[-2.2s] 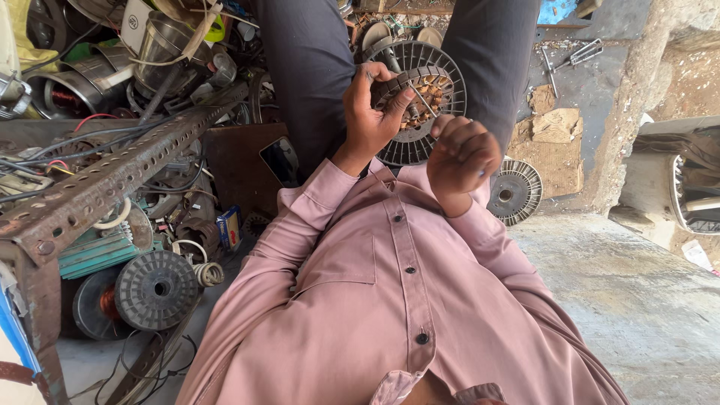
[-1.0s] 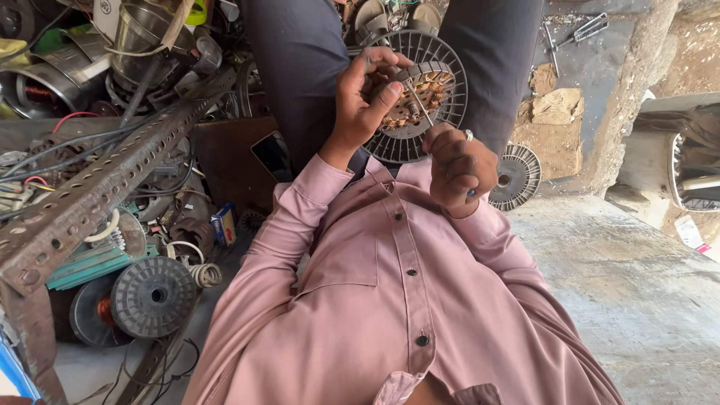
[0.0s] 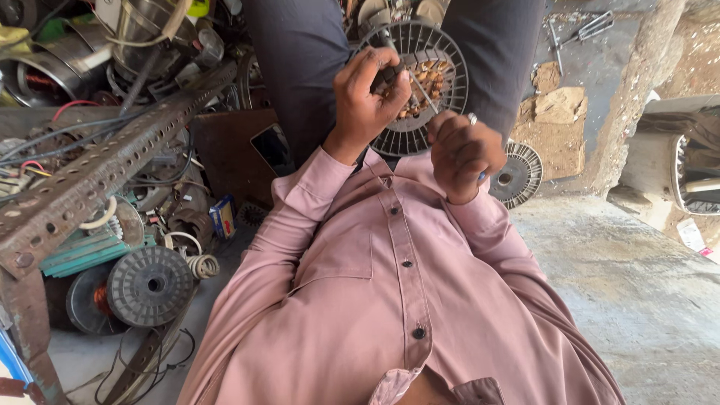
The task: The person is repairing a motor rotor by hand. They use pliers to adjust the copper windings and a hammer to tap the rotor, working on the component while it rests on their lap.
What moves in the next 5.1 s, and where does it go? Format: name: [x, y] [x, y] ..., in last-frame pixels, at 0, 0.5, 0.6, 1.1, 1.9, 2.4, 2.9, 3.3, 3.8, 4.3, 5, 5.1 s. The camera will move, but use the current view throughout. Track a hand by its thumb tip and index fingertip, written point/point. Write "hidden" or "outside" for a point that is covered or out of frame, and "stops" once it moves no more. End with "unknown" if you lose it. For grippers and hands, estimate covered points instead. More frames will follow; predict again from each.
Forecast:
blue-handled screwdriver: [444, 124] [428, 129] [422, 122] [405, 125] [414, 134] [432, 126] [426, 134] [428, 138] [427, 133] [419, 136] [426, 131] [425, 130]
left hand: [403, 70]/[394, 61] [399, 76]/[392, 65] [397, 75]/[390, 66] [390, 69]/[383, 66] [398, 76]/[389, 73] [401, 72]/[389, 70] [402, 83]/[392, 77] stops
right hand: [484, 170]/[458, 165] [439, 168]/[436, 169] [418, 163]/[424, 165] [400, 163]/[400, 157] [406, 181]/[414, 176] [464, 165]/[450, 159] [413, 112]/[403, 108] [440, 165]/[428, 166] [427, 156]/[432, 161] [386, 195]/[416, 175] [400, 180]/[425, 168] [398, 179]/[423, 167]

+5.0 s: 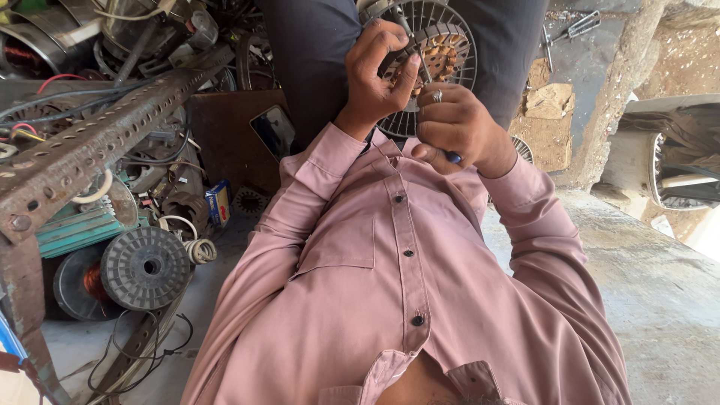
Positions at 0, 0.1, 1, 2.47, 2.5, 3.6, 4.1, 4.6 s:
blue-handled screwdriver: [435, 101] [434, 100] [430, 113] [461, 132] stops
left hand: [414, 52]/[403, 51] [413, 51]/[402, 49] [406, 49]/[395, 47] [424, 54]/[407, 27] [422, 54]/[408, 28] [415, 61]/[407, 43] [410, 38]/[413, 38] [424, 41]/[416, 34]
right hand: [408, 151]/[432, 140] [406, 151]/[430, 140] [406, 103]/[417, 110] [432, 54]/[450, 34] [433, 53]/[451, 35] [424, 61]/[447, 38] [435, 55]/[452, 27] [423, 61]/[447, 40]

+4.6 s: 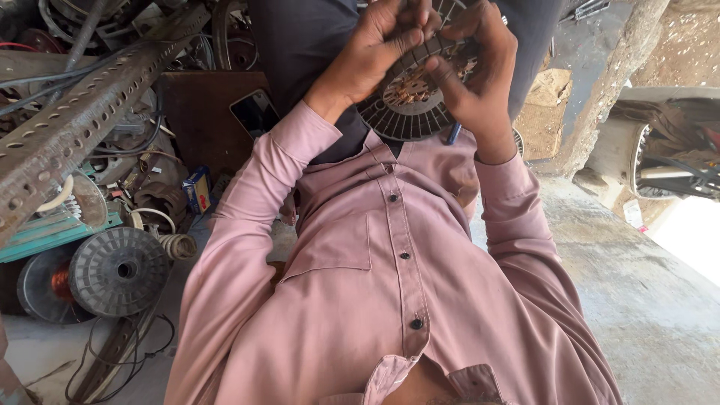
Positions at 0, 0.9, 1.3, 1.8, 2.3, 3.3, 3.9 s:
left hand: [429, 39]/[421, 31] [419, 27]/[398, 29] [416, 52]/[420, 47] [412, 33]/[420, 30] unknown
right hand: [427, 62]/[455, 41] [433, 66]/[456, 43] [430, 69]/[455, 47] [446, 81]/[457, 47] [452, 55]/[461, 33] [443, 66]/[464, 51] [458, 78]/[464, 49]

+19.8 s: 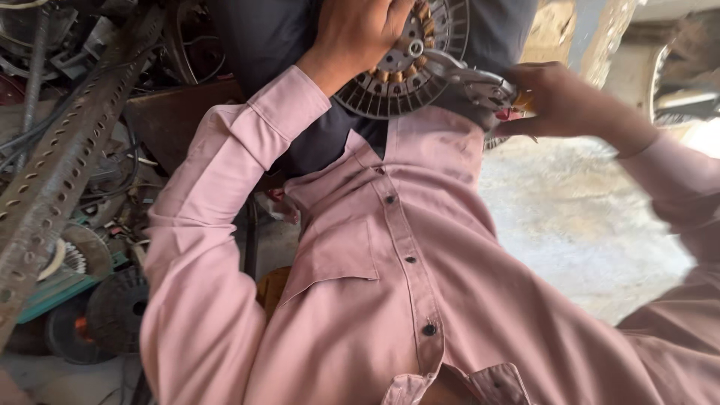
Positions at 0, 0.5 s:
copper-wound motor rotor: [396, 47] [409, 39]
left hand: outside/[392, 9] outside
right hand: [497, 118]/[502, 88] [495, 116]/[515, 111]

